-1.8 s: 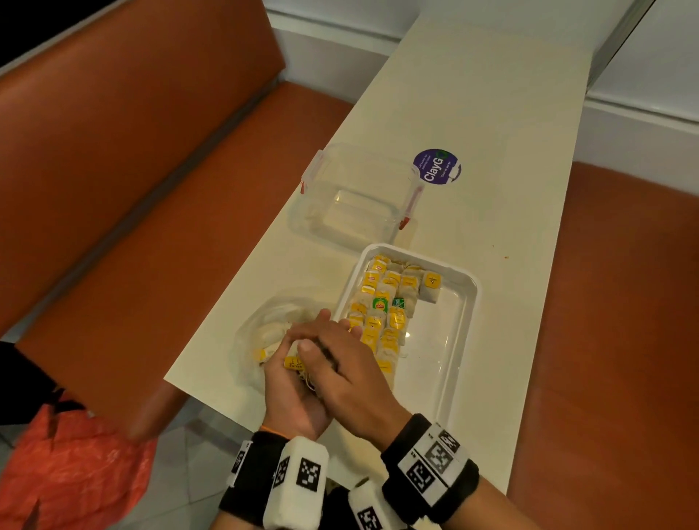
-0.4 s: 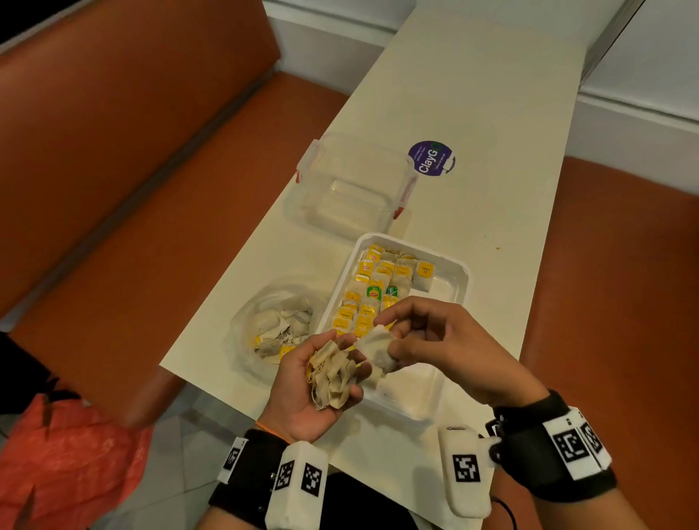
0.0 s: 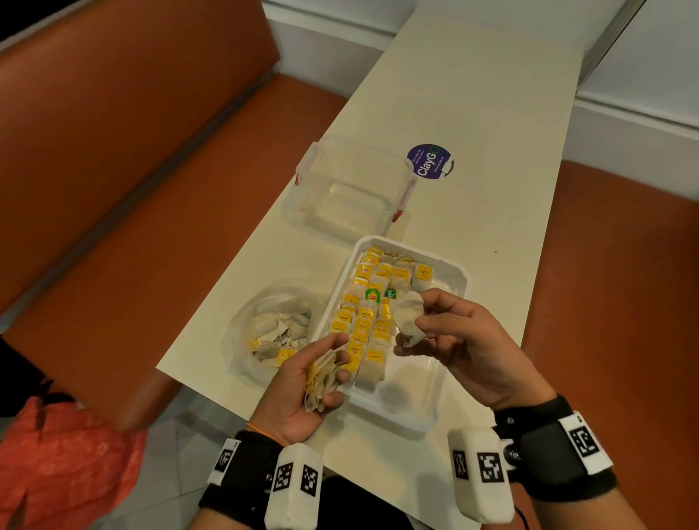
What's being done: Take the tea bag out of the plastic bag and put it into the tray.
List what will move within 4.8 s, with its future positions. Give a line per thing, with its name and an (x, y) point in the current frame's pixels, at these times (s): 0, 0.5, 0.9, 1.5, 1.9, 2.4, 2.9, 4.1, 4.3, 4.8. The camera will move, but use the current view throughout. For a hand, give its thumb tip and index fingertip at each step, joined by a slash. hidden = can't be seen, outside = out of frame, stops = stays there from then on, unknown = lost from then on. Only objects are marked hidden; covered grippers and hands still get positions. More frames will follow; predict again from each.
bunch of tea bags: (322, 378) (364, 372) (349, 360) (328, 360) (324, 361) (322, 361) (333, 372) (351, 393) (355, 400) (369, 413)
tea bag with yellow tag: (408, 317) (398, 324) (415, 298) (417, 284) (419, 286) (419, 286) (424, 280) stops
tea bag with yellow tag: hidden hidden hidden hidden hidden hidden (342, 352) (382, 341) (387, 370) (409, 391)
left hand: (336, 338)/(351, 339) (394, 332)/(390, 337) (371, 323)/(375, 332) (345, 322)/(354, 332) (340, 324)/(348, 334) (338, 320)/(349, 332) (341, 322)/(368, 339) (375, 349)/(377, 356) (380, 349)/(387, 367) (407, 380)/(406, 366)
right hand: (419, 327)/(405, 313) (403, 329)/(401, 324) (419, 296)/(418, 300) (425, 281)/(426, 281) (422, 287)/(432, 282) (419, 287)/(419, 285) (348, 361)/(339, 336) (385, 360)/(390, 353) (394, 385)/(392, 352) (414, 386)/(405, 345)

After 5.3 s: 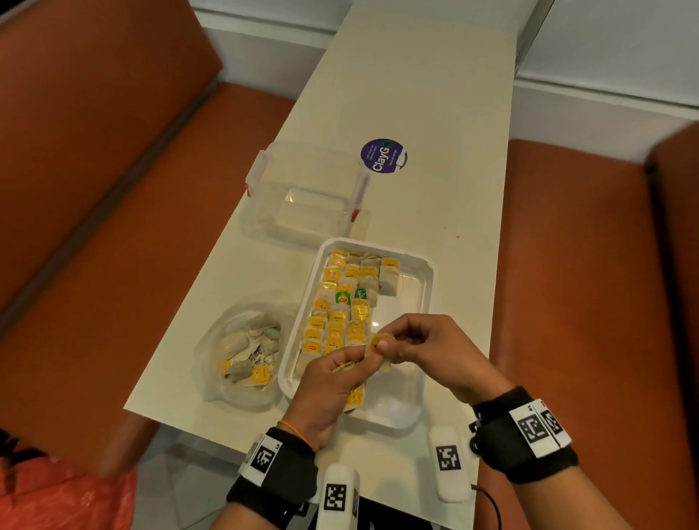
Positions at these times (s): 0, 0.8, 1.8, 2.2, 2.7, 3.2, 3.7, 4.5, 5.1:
bunch of tea bags: (354, 396) (320, 389) (311, 386) (306, 387) (300, 391) (302, 389) (308, 374) (323, 391) (324, 389)
tea bag with yellow tag: (378, 344) (386, 293) stops
left hand: (378, 354)/(380, 348) (335, 342)/(340, 354) (324, 341)/(329, 350) (320, 341)/(326, 352) (315, 344)/(318, 354) (316, 345)/(323, 352) (294, 319)/(338, 330) (334, 344)/(350, 360) (338, 351)/(360, 353)
right hand: (379, 345)/(379, 336) (391, 290)/(391, 286) (401, 292)/(403, 285) (398, 291)/(409, 285) (388, 292)/(408, 288) (395, 302)/(397, 293) (330, 349)/(324, 330) (340, 390)/(338, 376) (346, 384)/(328, 366)

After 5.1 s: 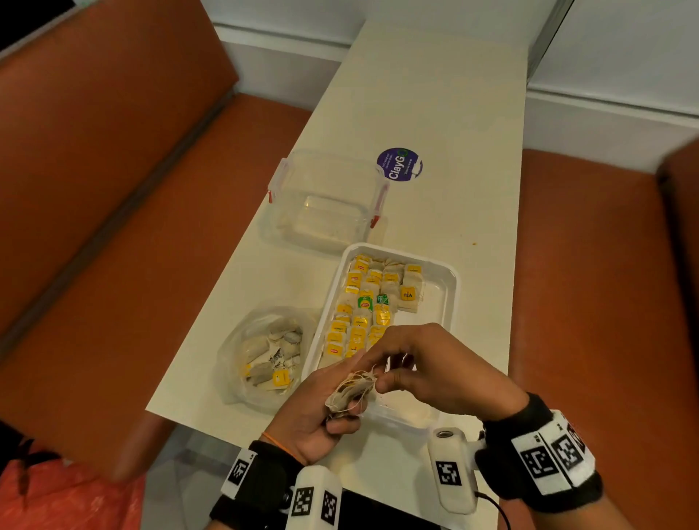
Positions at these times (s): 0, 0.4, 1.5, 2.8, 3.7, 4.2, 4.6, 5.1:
bunch of tea bags: (349, 392) (343, 390) (343, 390) (322, 394) (339, 372) (335, 370) (336, 362) (350, 372)
tea bag with yellow tag: (358, 385) (351, 380) (363, 348) (419, 319) (408, 303) stops
left hand: (364, 354)/(384, 357) (369, 354)/(374, 361) (364, 356)/(364, 357) (338, 347)/(349, 366) (349, 333)/(363, 341) (345, 330)/(360, 339) (324, 311)/(361, 329) (331, 322)/(378, 341)
right hand: (374, 387)/(356, 368) (365, 373)/(362, 369) (369, 358)/(367, 326) (429, 308)/(427, 312) (420, 302)/(418, 299) (399, 308)/(417, 296) (398, 306)/(420, 291) (340, 365)/(353, 355)

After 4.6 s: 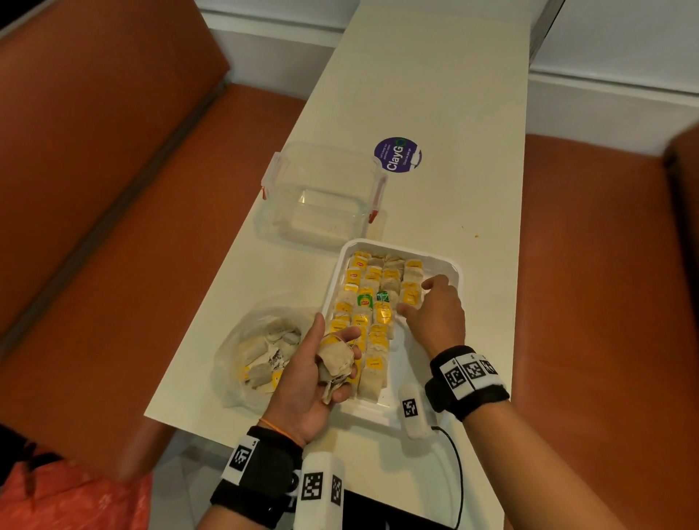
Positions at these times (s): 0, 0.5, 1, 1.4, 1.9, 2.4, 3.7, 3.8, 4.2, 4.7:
bunch of tea bags: (335, 366) (350, 376) (350, 398) (352, 378) (347, 370) (360, 377) (353, 358) (355, 360) (365, 377) (348, 382)
tea bag with yellow tag: hidden (356, 364) (372, 356) (384, 345) (395, 389) (396, 373) (402, 311) (403, 309) (409, 313) (409, 313)
left hand: (322, 314)/(361, 331) (330, 326)/(378, 344) (365, 350)/(373, 357) (382, 372)/(377, 362) (382, 369)/(383, 354) (398, 369)/(394, 380) (376, 352)/(373, 347) (373, 361)/(373, 346) (383, 397)/(385, 356) (364, 392)/(364, 351)
right hand: (399, 304)/(421, 287) (340, 370)/(353, 358) (377, 349)/(377, 353) (390, 338)/(382, 342) (388, 378)/(383, 375) (401, 397)/(394, 349) (412, 304)/(419, 303) (404, 298)/(412, 297) (375, 380)/(362, 362) (401, 381)/(392, 348)

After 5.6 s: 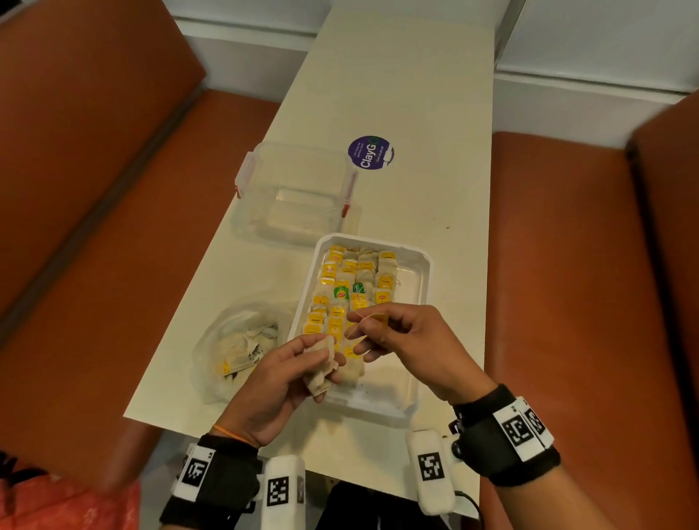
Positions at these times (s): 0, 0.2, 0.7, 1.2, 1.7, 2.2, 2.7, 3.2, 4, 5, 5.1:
bunch of tea bags: (320, 369) (322, 367) (315, 367) (324, 360) (338, 351) (328, 347) (310, 363) (328, 365) hidden (326, 364) (317, 362)
tea bag with yellow tag: (323, 352) (324, 352) (314, 357) (331, 340) (352, 327) (340, 334) (314, 323) (330, 321) (339, 312) (379, 317) (380, 319)
left hand: (328, 353)/(335, 343) (322, 341)/(333, 338) (311, 319)/(325, 341) (330, 329)/(341, 338) (377, 362)/(373, 321) (351, 328)/(368, 327) (311, 322)/(334, 321) (335, 320)/(349, 326) (337, 316)/(351, 312) (328, 325)/(341, 333) (319, 323)/(333, 331)
right hand: (367, 322)/(354, 319) (366, 312)/(352, 301) (368, 306)/(353, 299) (375, 276)/(357, 281) (382, 262)/(363, 266) (399, 262)/(379, 265) (408, 266)/(389, 268) (351, 326)/(358, 318) (356, 316)/(355, 313) (387, 311)/(387, 311) (386, 311)/(386, 313)

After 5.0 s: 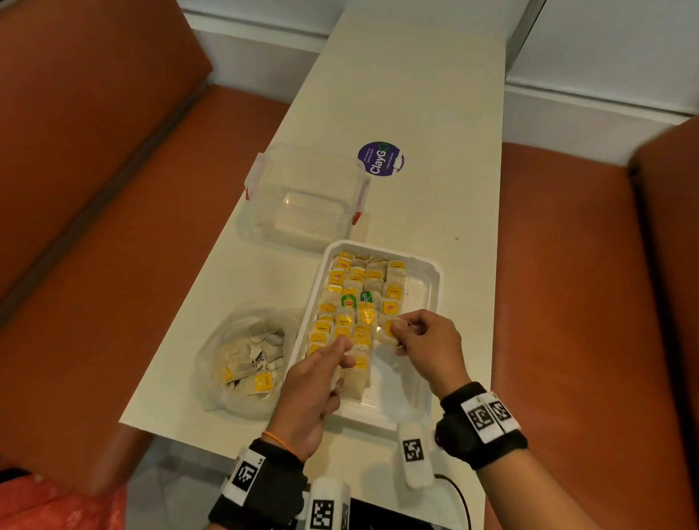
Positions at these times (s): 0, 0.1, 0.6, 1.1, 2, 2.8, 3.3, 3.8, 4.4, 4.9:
bunch of tea bags: (335, 377) (327, 374) (312, 375) (315, 373) (316, 377) (341, 370) (348, 385) (334, 382) (335, 378) (331, 364)
tea bag with yellow tag: hidden hidden hidden hidden hidden (345, 367) (354, 379) (366, 371) (387, 377) (377, 351)
left hand: (339, 337)/(351, 345) (330, 335)/(343, 343) (318, 337)/(333, 345) (321, 337)/(334, 344) (323, 342)/(336, 348) (321, 329)/(360, 336) (348, 353)/(380, 356) (349, 357)/(364, 360) (381, 382)/(351, 382) (372, 356)/(348, 368)
right hand: (397, 323)/(397, 323) (395, 322)/(395, 324) (396, 313)/(392, 313) (400, 316)/(400, 305) (382, 332)/(394, 304) (348, 396)/(343, 365) (358, 389)/(363, 370) (376, 369)/(375, 338) (391, 360)/(389, 333) (388, 362)/(387, 331)

